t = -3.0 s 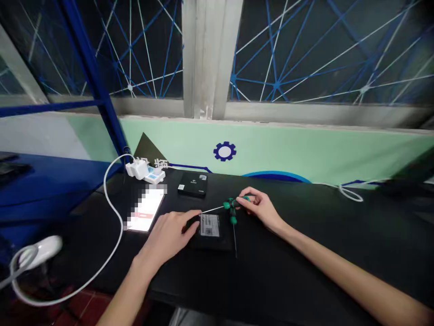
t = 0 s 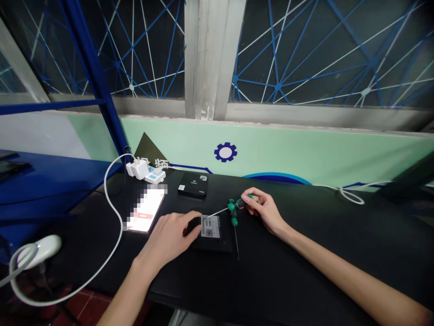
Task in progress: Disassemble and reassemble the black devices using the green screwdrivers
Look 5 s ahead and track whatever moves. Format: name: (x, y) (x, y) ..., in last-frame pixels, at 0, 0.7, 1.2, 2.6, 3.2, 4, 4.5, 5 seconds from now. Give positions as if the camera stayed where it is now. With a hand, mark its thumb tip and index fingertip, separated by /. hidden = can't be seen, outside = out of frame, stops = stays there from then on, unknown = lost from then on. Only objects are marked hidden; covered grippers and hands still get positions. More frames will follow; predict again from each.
green and black screwdriver: (233, 206) (234, 205) (236, 203) (243, 199) (243, 199) (241, 200) (227, 204) (235, 211)
black device with large grey label: (210, 230) (211, 231) (210, 230) (206, 224) stops
left hand: (198, 225)/(202, 217) (203, 232)/(206, 218) (202, 230)/(199, 210) (193, 218)/(193, 203) stops
right hand: (242, 196)/(244, 199) (243, 194)/(246, 198) (246, 192)/(248, 196) (254, 191)/(255, 192) (254, 191)/(254, 192) (250, 190)/(251, 193) (238, 201)/(239, 200) (243, 198)/(242, 201)

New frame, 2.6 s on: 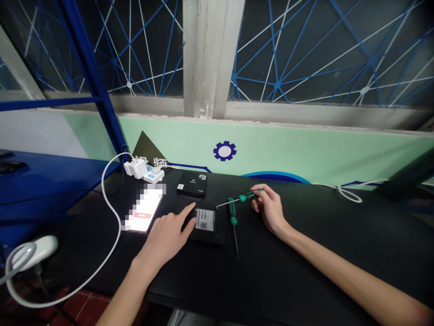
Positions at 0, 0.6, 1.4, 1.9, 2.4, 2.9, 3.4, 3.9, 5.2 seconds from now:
green and black screwdriver: (242, 198) (242, 198) (240, 199) (226, 203) (234, 210) (233, 210) (232, 210) (234, 210) (235, 201)
black device with large grey label: (205, 224) (205, 224) (205, 223) (205, 224) (203, 223) (201, 221) (201, 220) (202, 221) (200, 216)
right hand: (254, 190)/(254, 191) (253, 190)/(253, 191) (250, 189)/(250, 192) (237, 200)/(238, 199) (243, 197)/(242, 200) (243, 198)/(241, 200) (241, 197)/(240, 201) (241, 197)/(242, 201) (245, 192)/(245, 192)

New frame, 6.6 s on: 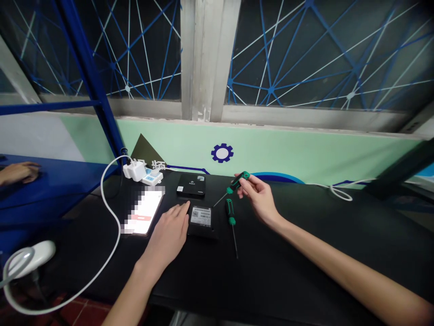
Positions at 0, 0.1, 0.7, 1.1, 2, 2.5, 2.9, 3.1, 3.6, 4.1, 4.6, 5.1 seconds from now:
green and black screwdriver: (231, 188) (227, 187) (221, 185) (221, 185) (220, 189) stops
right hand: (240, 179)/(235, 176) (232, 180)/(228, 176) (215, 194)/(213, 186) (215, 196)/(213, 197) (215, 198)/(212, 199) (215, 198)/(212, 200) (215, 197)/(213, 202) (214, 198)/(213, 202) (217, 197)/(212, 199) (215, 198)/(213, 201) stops

